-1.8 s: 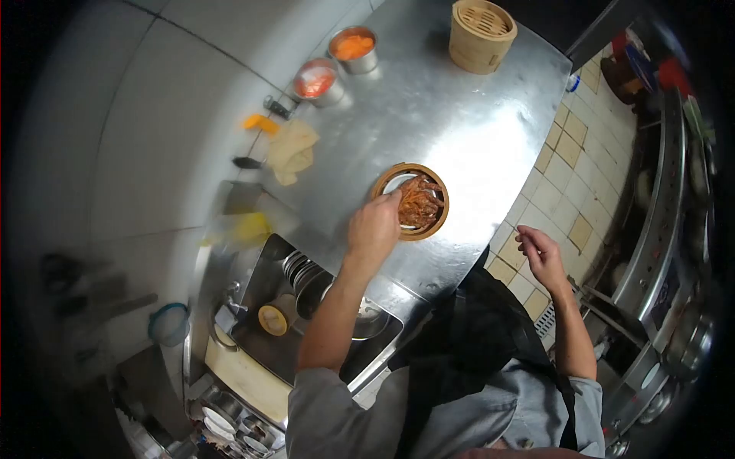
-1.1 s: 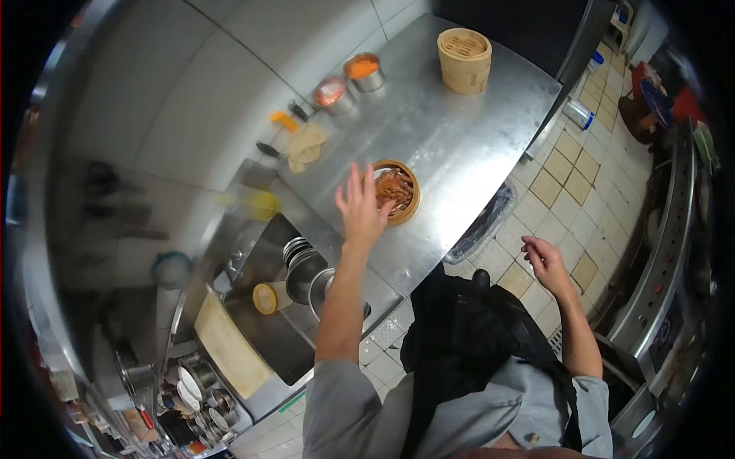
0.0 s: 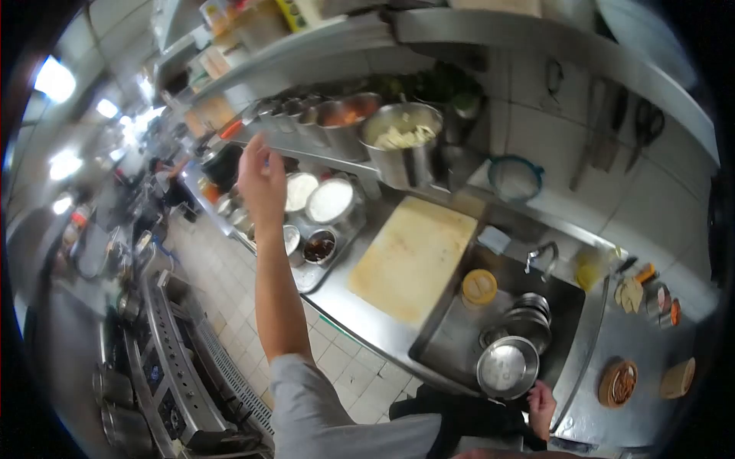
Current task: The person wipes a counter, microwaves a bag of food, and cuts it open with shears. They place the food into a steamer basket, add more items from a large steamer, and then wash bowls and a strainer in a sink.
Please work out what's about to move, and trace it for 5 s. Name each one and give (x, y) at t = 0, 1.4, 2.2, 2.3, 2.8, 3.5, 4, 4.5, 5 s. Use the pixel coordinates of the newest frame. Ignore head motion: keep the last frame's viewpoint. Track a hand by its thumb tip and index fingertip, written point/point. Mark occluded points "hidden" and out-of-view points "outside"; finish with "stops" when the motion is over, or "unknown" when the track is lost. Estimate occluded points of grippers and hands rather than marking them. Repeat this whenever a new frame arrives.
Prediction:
pinch of yellow minced garlic: hidden hidden (601, 367) (617, 377) (624, 381) stops
left hand: (273, 152)/(264, 136) (303, 102)/(305, 100) (618, 370)/(620, 366) (633, 380)/(632, 376) (637, 377)/(636, 373) (535, 261)/(537, 272) (526, 298)/(530, 299) (541, 275)/(542, 253) (520, 287)/(529, 268)
right hand: (539, 392)/(538, 386) (533, 389)/(538, 381) (569, 441)/(571, 434) (574, 453)/(577, 447) outside (575, 395)/(576, 389) (532, 291)/(530, 288) (555, 313)/(557, 302) (576, 430)/(576, 426)

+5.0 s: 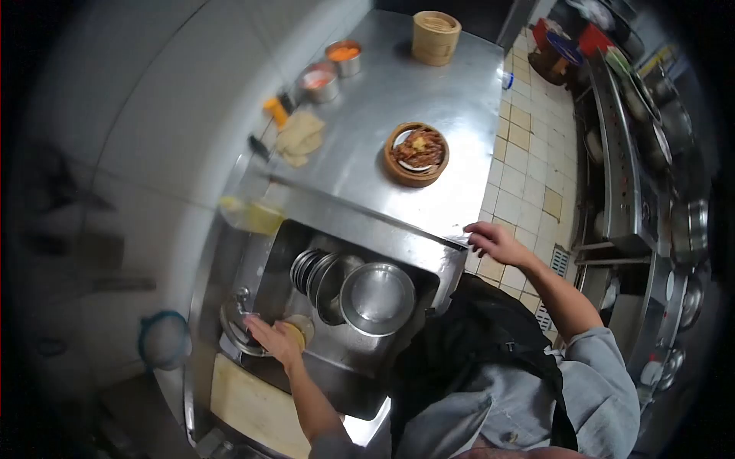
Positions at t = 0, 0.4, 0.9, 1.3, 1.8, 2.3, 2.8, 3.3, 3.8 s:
bamboo basket of chicken feet: (416, 154) (416, 154) (416, 154) (415, 157) (501, 147) (617, 185) (650, 211) (670, 248) (667, 297)
left hand: (279, 324)/(255, 315) (347, 347)/(333, 335) (420, 176)/(405, 185) (404, 166)/(402, 171) (490, 147)/(486, 151) (617, 176)/(610, 176) (647, 202)/(642, 199) (669, 240)/(664, 236) unknown
right hand: (473, 241)/(465, 235) (545, 258)/(543, 246) (561, 231)/(559, 221) (568, 251)/(568, 244) (598, 243)/(598, 234) (641, 219)/(638, 215) (657, 223)/(654, 225) (672, 261)/(671, 263) (667, 311)/(666, 311)

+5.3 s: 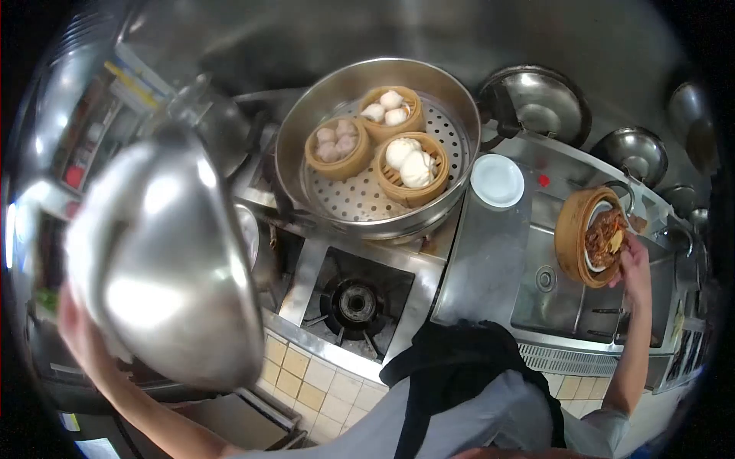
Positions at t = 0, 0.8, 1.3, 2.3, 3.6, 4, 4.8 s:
bamboo basket of chicken feet: (593, 236) (499, 284) (498, 287) (501, 286) (499, 287) (489, 287) (474, 278)
domed steel steamer lid: (172, 258) (355, 331) (358, 306) stops
white cloth: (92, 247) (343, 314) (348, 300) stops
left hand: (79, 287)/(76, 266) (331, 344)/(319, 327) (325, 313)/(308, 289) (393, 186)/(400, 118) (281, 136)/(310, 120) (345, 302)/(365, 264) (583, 196)/(577, 190)
right hand: (620, 249)/(614, 232) (523, 287)/(519, 277) (524, 290)/(520, 278) (525, 290)/(520, 273) (524, 291)/(520, 273) (513, 292)/(511, 277) (593, 291)/(587, 291)

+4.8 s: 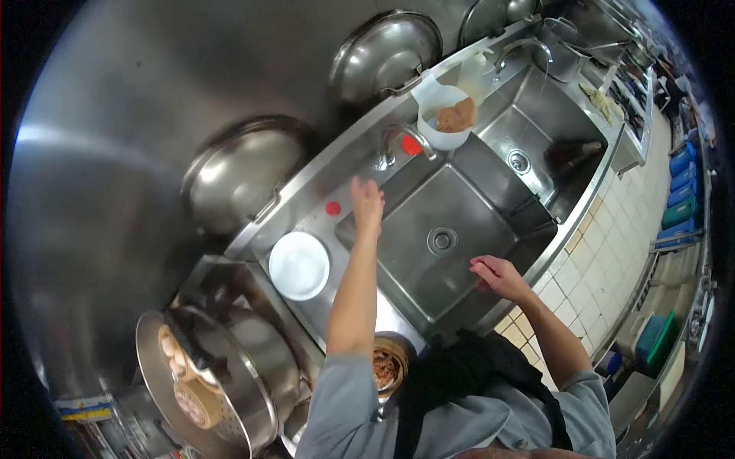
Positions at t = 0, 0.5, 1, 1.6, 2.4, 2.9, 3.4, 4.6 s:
metal tongs: (528, 204) (528, 204) hidden hidden (560, 183) (367, 397) outside (204, 451)
left hand: (372, 183)/(364, 179) (384, 171)/(402, 173) (439, 194)/(437, 189) (427, 184)/(421, 173) (392, 270)/(359, 257) (349, 373)/(325, 350) outside outside
right hand: (477, 265)/(472, 264) (437, 182)/(433, 182) (503, 179)/(499, 168) (532, 196)/(530, 191) (593, 192)/(587, 178) (432, 354)/(407, 339) outside (206, 432)/(201, 424)

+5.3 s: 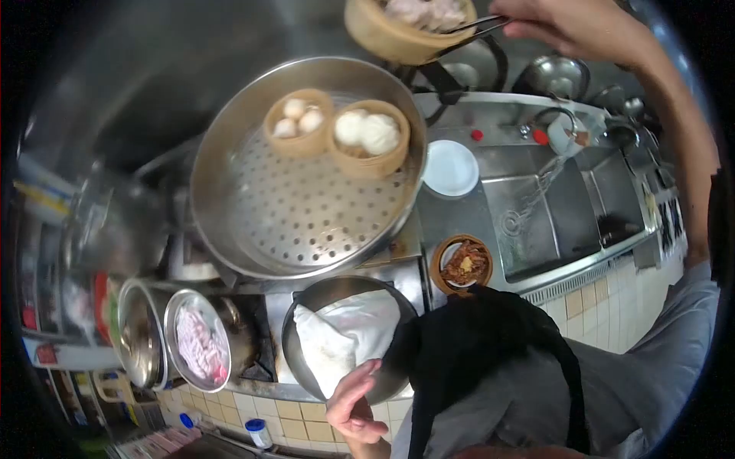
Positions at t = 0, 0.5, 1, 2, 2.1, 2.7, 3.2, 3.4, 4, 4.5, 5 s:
bamboo basket of chicken feet: (462, 265) (462, 265) (462, 265) (462, 265) (462, 265) (484, 259) (393, 199) (280, 185) (282, 222) stops
metal tongs: (471, 32) (516, 141) (475, 173) (540, 194) (538, 179) (545, 173) (545, 190) (560, 168) (470, 64) (307, 125) (300, 134)
bamboo basket of pink pork dumplings: (410, 23) (491, 121) (458, 159) (457, 166) stops
left hand: (369, 431)/(363, 376) (448, 403)/(444, 355) (492, 253)/(477, 239) (460, 236)/(456, 235) (447, 287)/(436, 287) (468, 280)/(455, 280) (328, 219)/(320, 207) (219, 196)/(230, 190) (215, 183)/(222, 170) (226, 351)/(215, 333) (265, 388)/(251, 369)
right hand: (519, 33)/(513, 22) (540, 138)/(541, 133) (495, 171)/(494, 167) (554, 202)/(551, 196) (550, 187)/(548, 181) (555, 182)/(553, 179) (554, 198)/(554, 199) (572, 179)/(568, 178) (512, 63)/(510, 51) (337, 115)/(346, 100) (324, 115)/(328, 106)

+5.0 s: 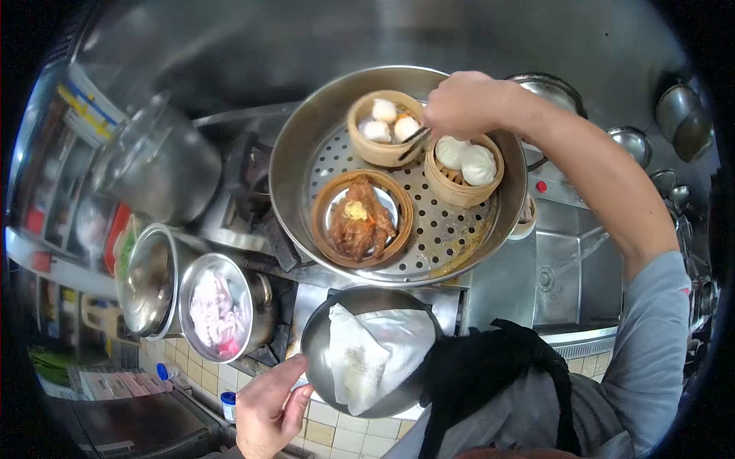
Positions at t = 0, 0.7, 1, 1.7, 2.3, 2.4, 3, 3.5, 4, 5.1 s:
domed steel steamer lid: (371, 351) (371, 351) (371, 351) (371, 351) (371, 351) (371, 351) (371, 351) (371, 351) (377, 352) (398, 184)
white cloth: (376, 353) (376, 353) (376, 353) (376, 353) (376, 353) (376, 353) (376, 353) (376, 353) (380, 342) (419, 56)
metal tongs: (413, 141) (635, 144) (603, 204) (573, 215) (605, 242) (606, 255) (606, 250) (588, 250) (548, 292) (583, 267)
bamboo basket of three white dumplings: (387, 127) (612, 115) (567, 179) (521, 200) stops
left hand: (312, 388)/(303, 366) (429, 444)/(435, 407) (468, 437)/(467, 404) (506, 438)/(503, 409) (454, 160)/(469, 118) (457, 161)/(474, 122) (483, 140)/(497, 68) (439, 384)/(431, 358) (381, 377)/(360, 354) (450, 60)/(392, 59)
right hand: (444, 132)/(447, 124) (658, 159)/(656, 150) (608, 207)/(610, 202) (559, 217)/(561, 214) (582, 269)/(581, 261) (583, 283)/(582, 274) (589, 282)/(589, 271) (575, 272)/(572, 253) (531, 308)/(528, 292) (602, 216)/(597, 215)

